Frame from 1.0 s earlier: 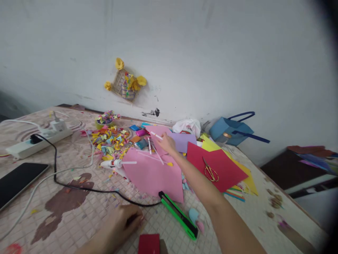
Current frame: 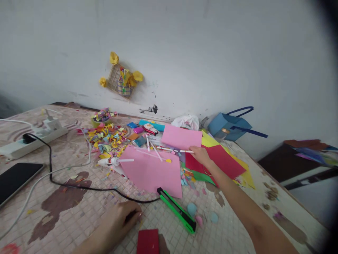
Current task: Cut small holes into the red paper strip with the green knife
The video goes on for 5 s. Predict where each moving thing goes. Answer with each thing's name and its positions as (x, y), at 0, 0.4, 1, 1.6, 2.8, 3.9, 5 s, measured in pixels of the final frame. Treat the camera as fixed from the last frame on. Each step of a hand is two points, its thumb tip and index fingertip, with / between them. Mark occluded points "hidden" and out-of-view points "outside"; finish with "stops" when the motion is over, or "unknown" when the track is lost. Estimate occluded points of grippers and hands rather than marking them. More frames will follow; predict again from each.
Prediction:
green utility knife: (177, 210) (177, 210) (177, 210) (177, 210) (177, 210) (177, 210) (182, 197)
white marker pen: (185, 151) (165, 148) (165, 148) hidden (156, 146) stops
white marker pen: (148, 143) (148, 143) (148, 143) (148, 144) hidden (155, 151) (155, 151)
left hand: (139, 213)/(138, 223) (139, 214)/(139, 223) (139, 216)/(141, 224) (140, 216)/(141, 224) (139, 218)/(142, 225) (140, 215)/(143, 219) (139, 212)/(140, 211)
right hand: (187, 153)/(188, 149) (165, 152)/(165, 149) (168, 151)/(169, 147) (147, 146)/(149, 143) unknown

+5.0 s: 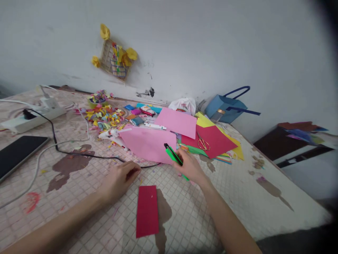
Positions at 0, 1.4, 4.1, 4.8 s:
large pink paper sheet: (149, 144) (159, 142) hidden (149, 142)
right hand: (172, 163)/(174, 161) (178, 128)/(180, 125) unknown

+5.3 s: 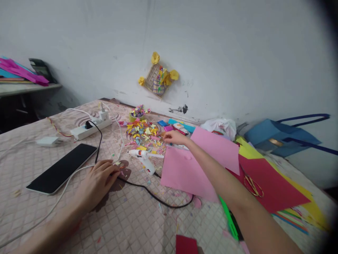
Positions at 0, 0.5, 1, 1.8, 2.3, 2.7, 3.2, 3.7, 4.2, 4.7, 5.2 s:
green utility knife: (228, 215) (228, 215) (228, 215) (228, 215) (228, 215) (228, 215) (228, 215) (228, 215) (228, 215) (228, 215) (216, 195)
red paper strip: (186, 246) (186, 246) (186, 246) (186, 246) (186, 246) (186, 246) (186, 246) outside (195, 198) (190, 223) (187, 246)
large pink paper sheet: (187, 173) (187, 173) (187, 173) (187, 171) (175, 155) (182, 157) stops
left hand: (120, 172)/(121, 171) (120, 171)/(120, 171) (120, 172)/(120, 171) (121, 171)/(121, 171) (120, 172)/(121, 172) (121, 175)/(122, 172) (164, 219)/(166, 220) (183, 240)/(181, 237) (181, 196)/(177, 189) (176, 239)/(173, 227) (195, 230)/(179, 231)
right hand: (161, 140)/(160, 138) (169, 149)/(168, 145) (167, 136)/(169, 132) (167, 146)/(167, 143) (164, 132)/(165, 127) (182, 148)/(180, 147) (209, 198)/(210, 198) (199, 210)/(200, 213) (209, 209)/(211, 215) (199, 227)/(190, 225) (209, 197)/(213, 196)

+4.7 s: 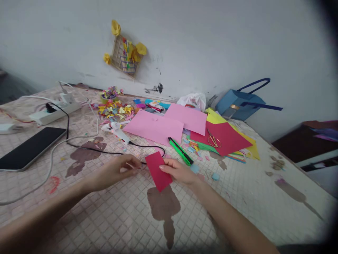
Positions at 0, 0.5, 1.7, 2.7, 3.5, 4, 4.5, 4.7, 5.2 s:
green utility knife: (181, 152) (179, 148) (152, 162) (152, 160) (187, 146) (184, 150) (182, 152) (181, 150) (186, 152)
red paper strip: (158, 171) (155, 183) (154, 189) (153, 188) (155, 187) (155, 192) stops
left hand: (140, 175)/(141, 171) (156, 168)/(146, 173) (153, 157)/(149, 165) (149, 153)/(145, 163) (149, 170)/(150, 170) (149, 172)/(150, 173) (149, 166)/(146, 170) (149, 165)/(141, 172) (147, 170)/(148, 172)
right hand: (159, 166)/(156, 170) (173, 150)/(177, 149) (155, 171)/(151, 170) (158, 177)/(152, 159) (188, 144)/(185, 143) (182, 145)/(179, 144) (177, 149)/(175, 147) (179, 144)/(173, 145) (186, 145)/(177, 145)

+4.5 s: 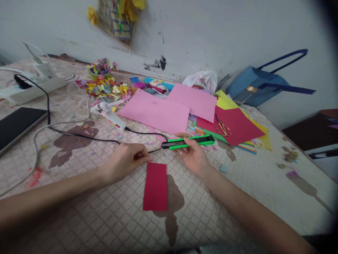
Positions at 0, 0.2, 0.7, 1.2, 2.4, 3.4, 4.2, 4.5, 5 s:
green utility knife: (189, 142) (187, 139) (193, 142) (188, 156) (189, 161) (190, 165) (180, 170) (196, 171) (186, 163)
left hand: (149, 157)/(146, 161) (149, 156)/(140, 163) (146, 163)/(148, 165) (159, 214)/(167, 214) (155, 218)/(169, 212) (155, 226)/(167, 215) (157, 238)/(166, 229) (158, 224)/(166, 214) (157, 220)/(165, 215)
right hand: (184, 138)/(181, 136) (186, 133)/(179, 134) (196, 134)/(184, 133) (173, 156)/(171, 153) (170, 161)/(167, 155) (168, 166)/(163, 158) (168, 152)/(174, 156) (173, 165)/(167, 155) (169, 165)/(164, 157)

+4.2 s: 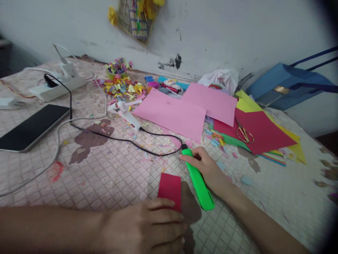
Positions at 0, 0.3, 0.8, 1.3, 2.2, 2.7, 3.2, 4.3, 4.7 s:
green utility knife: (198, 178) (220, 182) (207, 172) (214, 177) (214, 171) (215, 165) (215, 162) (215, 177) (216, 180)
left hand: outside/(184, 245) (175, 238)/(182, 226) (174, 233)/(181, 227) (174, 232)/(183, 225) (177, 235)/(184, 224) (175, 235)/(183, 224) (175, 235)/(183, 224) (171, 234)/(183, 226) (172, 238)/(184, 228)
right hand: (184, 157)/(189, 160) (192, 172)/(185, 160) (188, 172)/(181, 162) (182, 176)/(176, 170) (213, 166)/(183, 156) (242, 178)/(192, 151) (221, 154)/(203, 154) (186, 171)/(180, 163) (184, 176)/(179, 167)

